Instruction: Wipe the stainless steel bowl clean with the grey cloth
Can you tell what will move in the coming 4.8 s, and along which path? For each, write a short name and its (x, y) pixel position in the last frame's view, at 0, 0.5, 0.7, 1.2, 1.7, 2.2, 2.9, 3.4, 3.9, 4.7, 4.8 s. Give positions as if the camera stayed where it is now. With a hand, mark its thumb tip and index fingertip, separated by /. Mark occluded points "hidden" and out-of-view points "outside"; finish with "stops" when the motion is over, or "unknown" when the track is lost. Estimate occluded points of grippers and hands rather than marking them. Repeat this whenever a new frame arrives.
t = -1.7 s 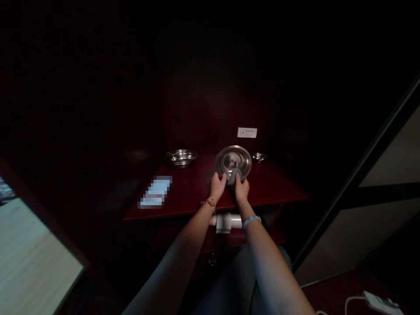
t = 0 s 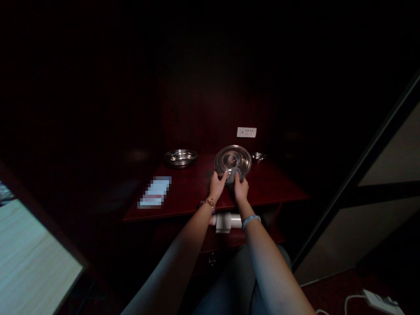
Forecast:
stainless steel bowl: (232, 164) (231, 163) (232, 163) (232, 163) (234, 162) (232, 163) (227, 165) (234, 168) (237, 172) (230, 170) (228, 170)
grey cloth: (234, 176) (233, 176) (233, 176) (233, 176) (233, 176) (233, 176) (244, 172) (234, 168) (235, 169) (226, 180) (225, 180)
left hand: (226, 173)/(224, 171) (224, 174)/(223, 172) (224, 174)/(223, 172) (226, 173)/(223, 173) (226, 174)/(225, 171) (222, 172)/(222, 170) (218, 170)/(217, 167) (223, 172)/(221, 166) (225, 170)/(228, 169) (217, 168)/(220, 165) (216, 167)/(220, 166)
right hand: (237, 173)/(235, 175) (236, 174)/(234, 176) (236, 174)/(234, 176) (236, 173)/(233, 176) (236, 174)/(232, 178) (236, 173)/(233, 177) (243, 176)/(247, 170) (234, 180)/(234, 167) (233, 179)/(240, 164) (229, 186)/(219, 175) (229, 187)/(219, 177)

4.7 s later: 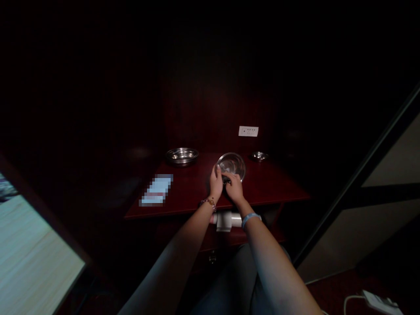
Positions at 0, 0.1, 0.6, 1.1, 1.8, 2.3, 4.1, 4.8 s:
grey cloth: (227, 179) (225, 179) (238, 174) (230, 176) (236, 173) (230, 182) (245, 178) (239, 186)
left hand: (218, 166)/(221, 164) (217, 166)/(221, 165) (220, 167)/(224, 167) (219, 166)/(224, 170) (220, 166)/(225, 169) (221, 167)/(225, 169) (208, 166)/(214, 167) (227, 171)/(225, 166)
right hand: (230, 185)/(220, 174) (230, 186)/(220, 176) (238, 182)/(233, 172) (234, 186)/(226, 174) (237, 183)/(234, 168) (233, 185)/(227, 181) (247, 176)/(242, 176) (240, 178)/(237, 180)

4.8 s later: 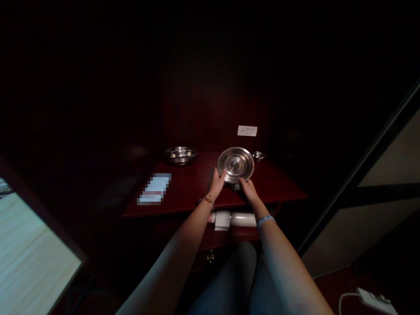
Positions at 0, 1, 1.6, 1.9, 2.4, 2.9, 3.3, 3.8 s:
stainless steel bowl: (235, 165) (244, 164) (238, 162) (231, 160) (226, 162) (223, 171) (224, 175) (225, 177)
grey cloth: (238, 186) (242, 183) (242, 185) (242, 182) (242, 178) (244, 176) (239, 176) (232, 174)
left hand: (226, 170)/(224, 165) (234, 185)/(243, 177) (234, 182)/(243, 177) (234, 178)/(239, 173) (228, 169)/(229, 170) (210, 165)/(216, 164) (210, 168)/(218, 165) (213, 167)/(221, 167)
right hand: (239, 178)/(236, 180) (248, 176)/(243, 179) (247, 173)/(239, 173) unknown

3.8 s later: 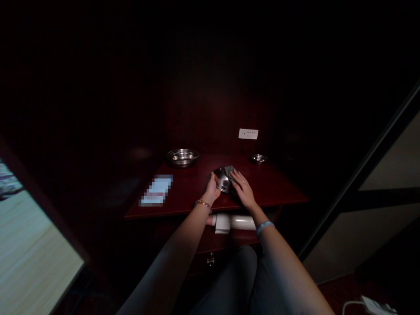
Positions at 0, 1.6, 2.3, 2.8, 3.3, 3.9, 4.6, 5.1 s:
grey cloth: (233, 177) (224, 171) (239, 177) (231, 178) (221, 172) (235, 173) (225, 168) (219, 172)
left hand: (214, 169)/(222, 170) (216, 170)/(223, 176) (216, 170)/(221, 178) (217, 171)/(219, 181) (217, 172)/(222, 178) stops
right hand: (233, 183)/(231, 173) (227, 171)/(224, 167) (239, 180)/(243, 173) (220, 196)/(229, 182) (220, 183)/(220, 172) (236, 175)/(236, 168) (223, 176)/(223, 168) (218, 169)/(216, 170)

